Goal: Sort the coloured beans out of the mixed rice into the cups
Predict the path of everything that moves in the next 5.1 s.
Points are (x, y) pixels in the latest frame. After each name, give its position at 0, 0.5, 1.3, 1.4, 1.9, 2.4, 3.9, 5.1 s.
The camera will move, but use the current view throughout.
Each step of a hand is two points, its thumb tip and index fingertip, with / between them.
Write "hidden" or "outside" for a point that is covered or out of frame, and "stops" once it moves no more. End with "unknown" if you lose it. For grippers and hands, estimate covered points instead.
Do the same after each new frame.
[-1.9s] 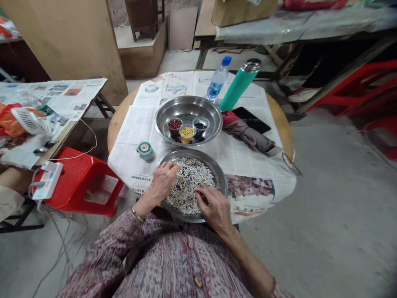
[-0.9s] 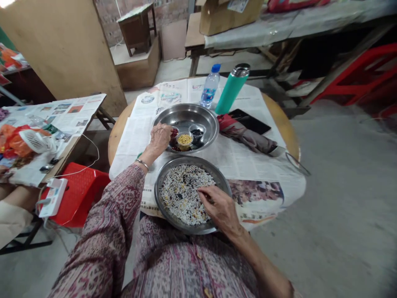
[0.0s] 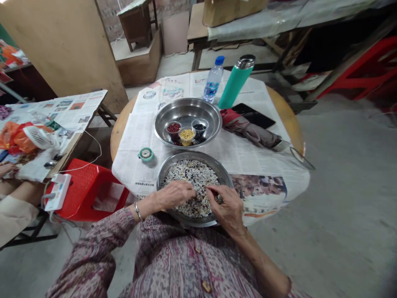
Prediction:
yellow beans: hidden hidden (189, 139) (185, 133) (189, 131) hidden hidden hidden
left hand: (190, 196)/(192, 199) (198, 196)/(201, 191) (187, 142)/(191, 143) (185, 134)/(188, 137) (187, 131)/(188, 134) (206, 208)/(203, 208) (197, 178)/(200, 169) (194, 180)/(193, 179)
right hand: (208, 190)/(205, 188) (208, 189)/(205, 189) (208, 190)/(204, 189) (207, 190)/(204, 188) (208, 189)/(204, 188) (210, 188)/(207, 187) (215, 191)/(211, 192) (221, 193)/(212, 191)

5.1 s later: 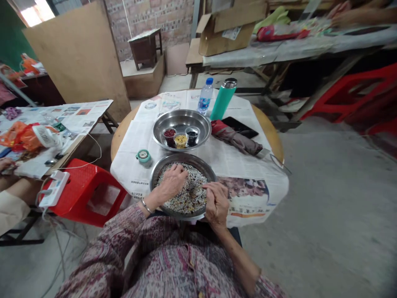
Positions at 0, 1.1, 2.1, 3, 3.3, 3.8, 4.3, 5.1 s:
left hand: (186, 181)/(186, 180) (193, 133)/(193, 136) (188, 208)/(187, 211) (200, 208)/(206, 201) (188, 186)/(190, 189) (185, 208)/(190, 195) (183, 171)/(182, 167) (201, 193)/(205, 190)

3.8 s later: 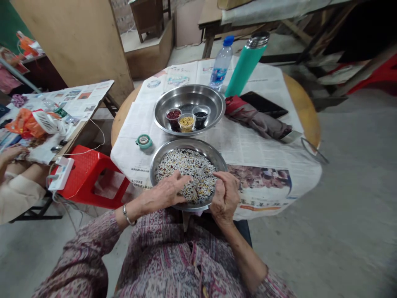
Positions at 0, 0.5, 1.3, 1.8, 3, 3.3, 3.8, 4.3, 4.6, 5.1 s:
left hand: (185, 198)/(192, 184) (185, 157)/(185, 153) (204, 182)/(209, 178) (178, 187)/(175, 172) (171, 117)/(175, 119) (176, 114)/(178, 118) (172, 113)/(175, 116) (178, 166)/(180, 169) (185, 189)/(185, 192) (177, 177)/(178, 168)

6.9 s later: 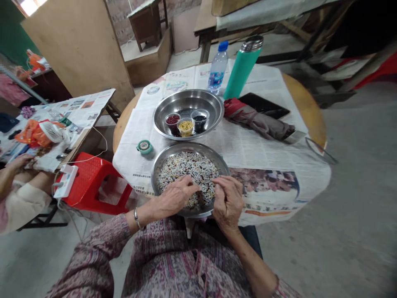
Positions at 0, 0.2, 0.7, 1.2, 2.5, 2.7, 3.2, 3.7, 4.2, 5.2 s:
yellow beans: hidden (202, 175) (184, 123) (185, 122) hidden hidden hidden hidden hidden hidden
left hand: (192, 192)/(199, 191) (196, 178)/(202, 179) (183, 125)/(185, 127) (183, 126)/(184, 128) (182, 170)/(184, 165) (185, 187)/(187, 186) (184, 187)/(185, 182) (205, 185)/(211, 177) (189, 204)/(195, 203) (183, 185)/(194, 185)

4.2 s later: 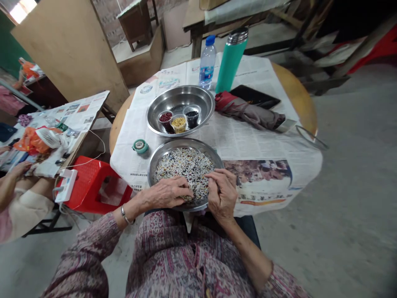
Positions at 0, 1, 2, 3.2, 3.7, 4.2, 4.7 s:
left hand: (186, 199)/(192, 198) (180, 181)/(190, 181) (189, 113)/(191, 113) (186, 194)/(183, 196) (181, 173)/(183, 166) (188, 194)/(193, 195) (177, 189)/(175, 173)

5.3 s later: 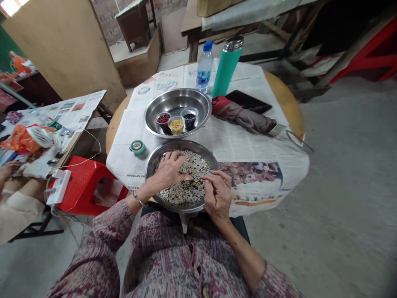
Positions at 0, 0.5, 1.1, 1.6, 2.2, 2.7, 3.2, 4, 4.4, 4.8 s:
red beans: hidden hidden hidden (168, 149) (166, 118) (166, 117) hidden hidden hidden hidden
left hand: (191, 178)/(191, 161) (187, 201)/(192, 199) (176, 182)/(182, 177) (166, 149)/(169, 151) (162, 120)/(165, 121) (163, 118)/(165, 122) (168, 126)/(172, 127) (178, 178)/(183, 176) (195, 181)/(198, 169) (185, 201)/(190, 198)

